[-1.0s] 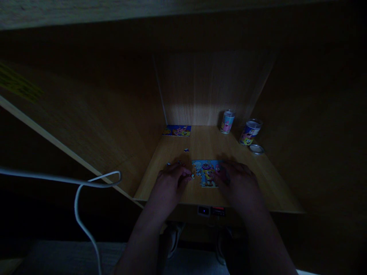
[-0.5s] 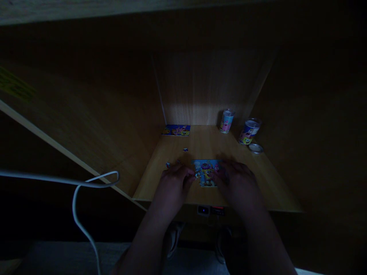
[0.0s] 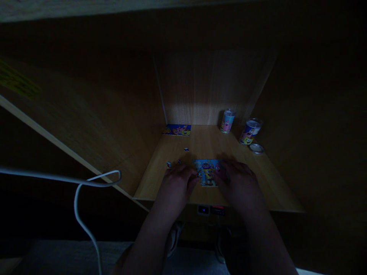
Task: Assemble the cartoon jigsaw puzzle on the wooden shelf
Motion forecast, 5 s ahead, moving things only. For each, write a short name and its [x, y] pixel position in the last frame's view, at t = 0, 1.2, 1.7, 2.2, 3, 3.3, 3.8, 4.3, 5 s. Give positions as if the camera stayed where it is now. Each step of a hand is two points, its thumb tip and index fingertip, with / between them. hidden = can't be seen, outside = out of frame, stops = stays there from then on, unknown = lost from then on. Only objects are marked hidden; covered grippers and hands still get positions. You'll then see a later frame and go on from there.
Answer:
blue patterned puzzle piece: hidden hidden hidden hidden [180, 163] hidden hidden hidden [190, 181]
left hand: [197, 179]/[197, 178] [189, 173]/[190, 173] [193, 172]/[194, 173] [187, 174]/[197, 174] [163, 165]/[170, 161] [175, 167]/[178, 166] [176, 168]/[182, 161] [180, 173]/[183, 174] [185, 177]/[192, 175]

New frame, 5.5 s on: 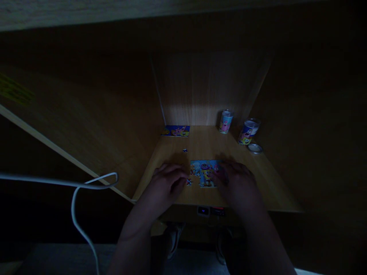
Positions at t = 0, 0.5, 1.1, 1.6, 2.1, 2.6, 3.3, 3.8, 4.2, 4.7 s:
blue patterned puzzle piece: [189, 182] [197, 180] [197, 179] [197, 179] hidden hidden [197, 178] [197, 178] hidden hidden
red and pale blue puzzle piece: hidden hidden hidden hidden hidden hidden [181, 180] [186, 180] [189, 181] [194, 179]
left hand: [184, 180]/[189, 179] [193, 182]/[192, 181] [193, 181]/[194, 181] [194, 181]/[194, 180] [195, 180]/[195, 177] [196, 178]/[200, 180] [175, 181]/[179, 183] [178, 183]/[182, 185] [186, 186]/[187, 183] [192, 182]/[192, 181]

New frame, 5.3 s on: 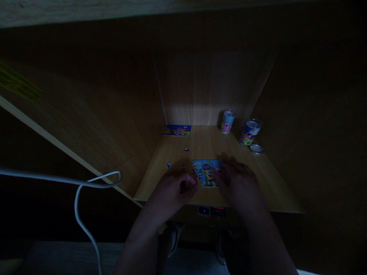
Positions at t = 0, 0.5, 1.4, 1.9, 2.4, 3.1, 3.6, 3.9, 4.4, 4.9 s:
blue and white puzzle piece: [169, 165] [169, 165] [169, 165] [169, 165] [168, 166] [186, 174] [191, 173] [193, 166] [194, 164] [194, 164]
left hand: [195, 189]/[196, 189] [197, 188]/[197, 188] [199, 188]/[202, 189] [199, 188]/[201, 189] [169, 169]/[172, 168] [183, 177]/[186, 176] [187, 175]/[188, 176] [190, 168]/[191, 170] [191, 167]/[195, 166] [191, 168]/[195, 169]

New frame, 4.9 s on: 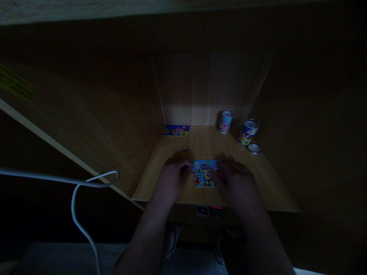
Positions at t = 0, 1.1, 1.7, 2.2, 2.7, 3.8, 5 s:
red and blue puzzle piece: hidden [183, 167] [191, 176] stops
dark blue and pink puzzle piece: [185, 150] [185, 150] [185, 150] [185, 150] [185, 150] hidden [184, 185]
left hand: [189, 168]/[193, 169] [184, 167]/[184, 167] [189, 176]/[192, 177] [190, 176]/[193, 177] [191, 180]/[194, 180] [191, 167]/[192, 151] [182, 190]/[180, 187]

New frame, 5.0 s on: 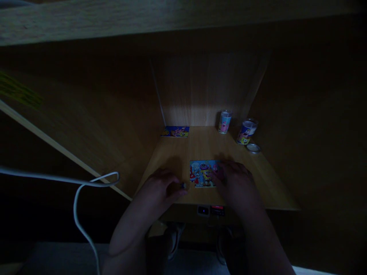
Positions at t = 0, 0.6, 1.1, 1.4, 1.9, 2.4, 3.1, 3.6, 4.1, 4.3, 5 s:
light blue cartoon jigsaw puzzle: [207, 173] [207, 173] [207, 173] [207, 173] [207, 173] [207, 173] [197, 170] [187, 164] [186, 164] [186, 164] [183, 164]
dark blue and pink puzzle piece: [183, 186] [184, 188] [191, 183] [192, 183] [193, 184] hidden hidden hidden hidden hidden hidden
left hand: [182, 190]/[179, 188] [183, 190]/[184, 192] [189, 186]/[192, 185] [191, 186]/[194, 185] [192, 188]/[197, 190] [200, 187]/[205, 190] [184, 178]/[185, 179] [190, 181]/[184, 166] [191, 183]/[187, 167] [191, 184]/[191, 166] [191, 185]/[191, 172]
right hand: [212, 173]/[216, 166] [213, 173]/[216, 166] [213, 173]/[216, 165] [213, 173]/[216, 166] [213, 173]/[216, 165] [216, 169]/[215, 167] [221, 171]/[217, 164] [220, 170]/[217, 165] [219, 171]/[216, 166] [218, 172]/[216, 166] [192, 174]/[190, 160]

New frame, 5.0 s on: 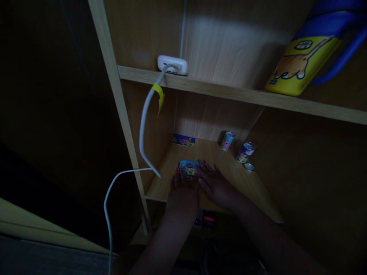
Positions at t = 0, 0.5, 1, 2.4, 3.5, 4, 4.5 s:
light blue cartoon jigsaw puzzle: [191, 170] [193, 174] [187, 174] [184, 140] [188, 140] stops
dark blue cartoon jigsaw puzzle: [183, 141] [183, 141] [197, 148] [228, 169] [203, 176] stops
left hand: [197, 190]/[196, 179] [194, 191]/[195, 178] [190, 189]/[191, 180] [207, 192]/[210, 178] [192, 178]/[188, 167] [192, 180]/[189, 166] [193, 181]/[197, 174]
right hand: [199, 180]/[196, 168] [187, 158]/[186, 148] [201, 161]/[202, 152] [186, 150]/[188, 144] [217, 178]/[214, 173] [216, 177]/[217, 171] [220, 178]/[218, 172]

